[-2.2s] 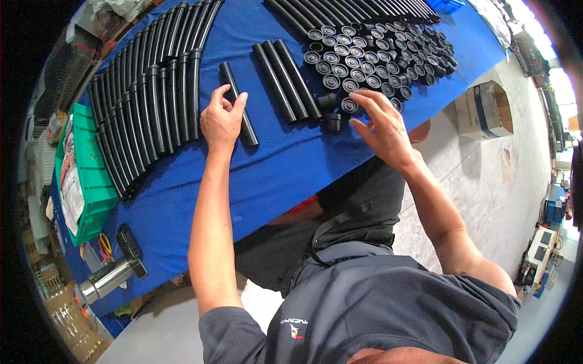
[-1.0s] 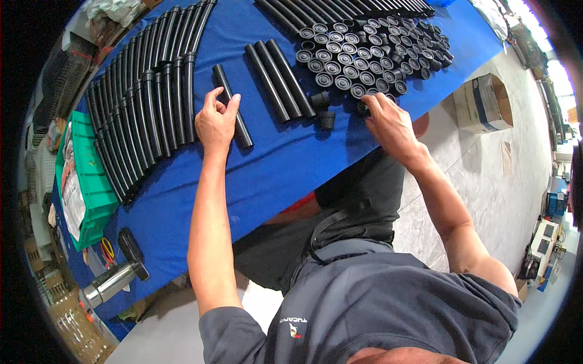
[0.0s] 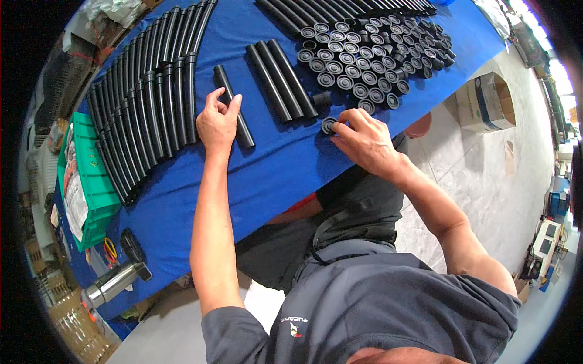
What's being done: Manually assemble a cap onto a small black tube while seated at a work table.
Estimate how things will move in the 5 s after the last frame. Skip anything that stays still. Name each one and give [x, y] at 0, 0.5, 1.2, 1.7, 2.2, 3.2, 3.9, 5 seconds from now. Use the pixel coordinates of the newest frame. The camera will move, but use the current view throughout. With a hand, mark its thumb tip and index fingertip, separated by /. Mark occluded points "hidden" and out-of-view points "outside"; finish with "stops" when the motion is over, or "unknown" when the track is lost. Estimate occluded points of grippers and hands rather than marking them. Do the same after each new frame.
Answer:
round black cap: [322, 99] [322, 99] [337, 96] [333, 99] stops
round black cap: [330, 126] [352, 116] hidden hidden [353, 115] [353, 114] [349, 106] [349, 106]
right hand: [339, 137]/[339, 127] [352, 127]/[352, 109] [337, 108]/[345, 104] [327, 92]/[338, 87] [313, 72]/[326, 61] [354, 128]/[359, 107] [358, 115]/[364, 98] [407, 99]/[413, 94]

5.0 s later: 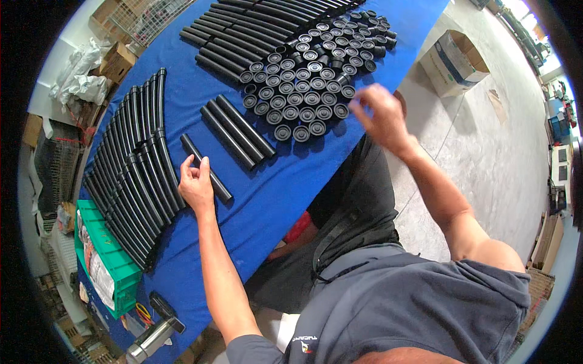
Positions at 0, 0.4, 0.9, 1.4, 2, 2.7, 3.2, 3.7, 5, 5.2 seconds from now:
right hand: [357, 102]/[360, 95] [366, 71]/[376, 60] [368, 71]/[376, 62] [371, 70]/[379, 62] [349, 79]/[356, 79] [346, 81]/[348, 77] [365, 64]/[364, 60] [347, 88]/[344, 80] [341, 63]/[346, 56] [340, 62]/[345, 56]

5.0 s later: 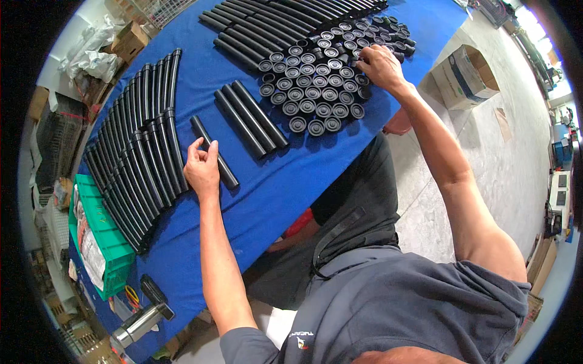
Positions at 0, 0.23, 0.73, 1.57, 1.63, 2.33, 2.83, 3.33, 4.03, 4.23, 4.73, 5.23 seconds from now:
right hand: [358, 64]/[364, 58] [357, 63]/[363, 58] [359, 66]/[364, 64] [354, 54]/[355, 53] [353, 53]/[353, 51] [343, 46]/[337, 41] [344, 45]/[339, 39] [323, 54]/[317, 47] [317, 30]/[321, 27] [310, 38]/[318, 32] [315, 35]/[319, 31] [317, 32]/[318, 32]

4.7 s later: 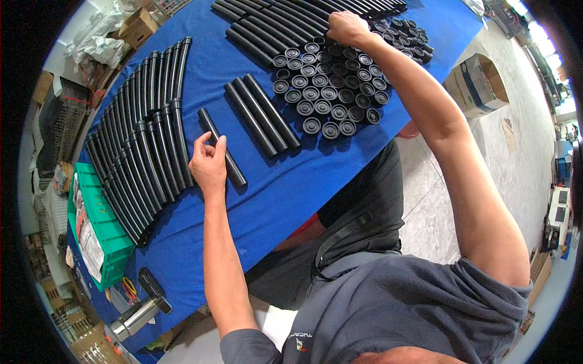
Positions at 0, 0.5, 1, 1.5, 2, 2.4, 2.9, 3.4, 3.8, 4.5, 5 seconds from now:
round black cap: [312, 126] [312, 126] [312, 126] [312, 126] [312, 126] [312, 126] [312, 126] [312, 126] [312, 126] [314, 126] [279, 182]
right hand: [332, 32]/[336, 28] [335, 30]/[335, 30] [362, 14]/[362, 12] [370, 25]/[370, 23] [403, 20]/[403, 17] [417, 72]/[417, 58] [413, 69]/[417, 58] [411, 69]/[411, 52] [411, 101]/[414, 82] [317, 130]/[310, 117] [287, 185]/[280, 171]

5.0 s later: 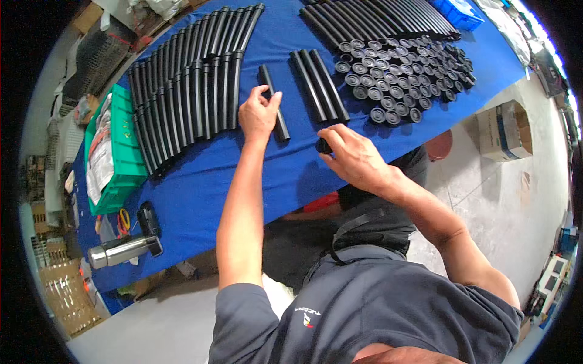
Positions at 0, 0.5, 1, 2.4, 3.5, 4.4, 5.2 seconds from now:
black plastic tube: [275, 102] [278, 104] [257, 186] [276, 194] [278, 190] [270, 192] [262, 193]
left hand: [279, 93]/[266, 89] [284, 98]/[273, 81] [245, 173]/[239, 166] [269, 210]/[258, 199] [267, 208]/[259, 195] [262, 207]/[258, 192] [241, 202]/[248, 208]
right hand: [328, 153]/[327, 136] [313, 156]/[312, 124] [289, 210]/[272, 180] [283, 205]/[270, 189] [287, 197]/[275, 184] [282, 199]/[273, 183] [288, 202]/[277, 185]

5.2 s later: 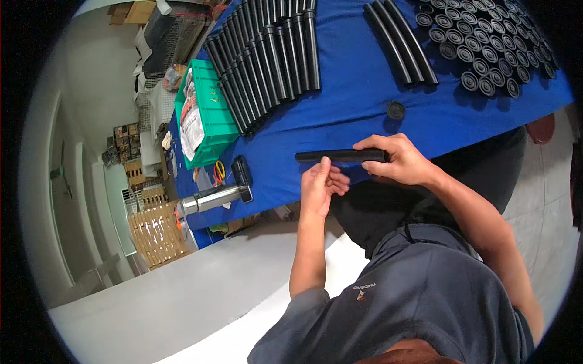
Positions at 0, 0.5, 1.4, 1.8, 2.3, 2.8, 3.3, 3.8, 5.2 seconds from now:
black plastic tube: [342, 156] [352, 152] [348, 155] [349, 156] [327, 136] [325, 125] [329, 131] [328, 127] [338, 134]
round black cap: [395, 111] [395, 111] [395, 111] [395, 111] [397, 105] [381, 110] [384, 116] [382, 116] [384, 127]
left hand: [324, 161]/[332, 167] [343, 160]/[338, 146] [344, 172]/[341, 151] [340, 168]/[337, 152] [322, 140]/[318, 123] [337, 126]/[321, 110] [355, 126]/[345, 116] [350, 123]/[344, 109] [328, 139]/[325, 125]
right hand: [367, 168]/[359, 149] [365, 164]/[350, 140] [360, 163]/[353, 146] [364, 165]/[353, 142] [400, 122]/[386, 99] [377, 121]/[373, 102] [380, 130]/[379, 110] [381, 127]/[379, 106] [372, 138]/[367, 119]

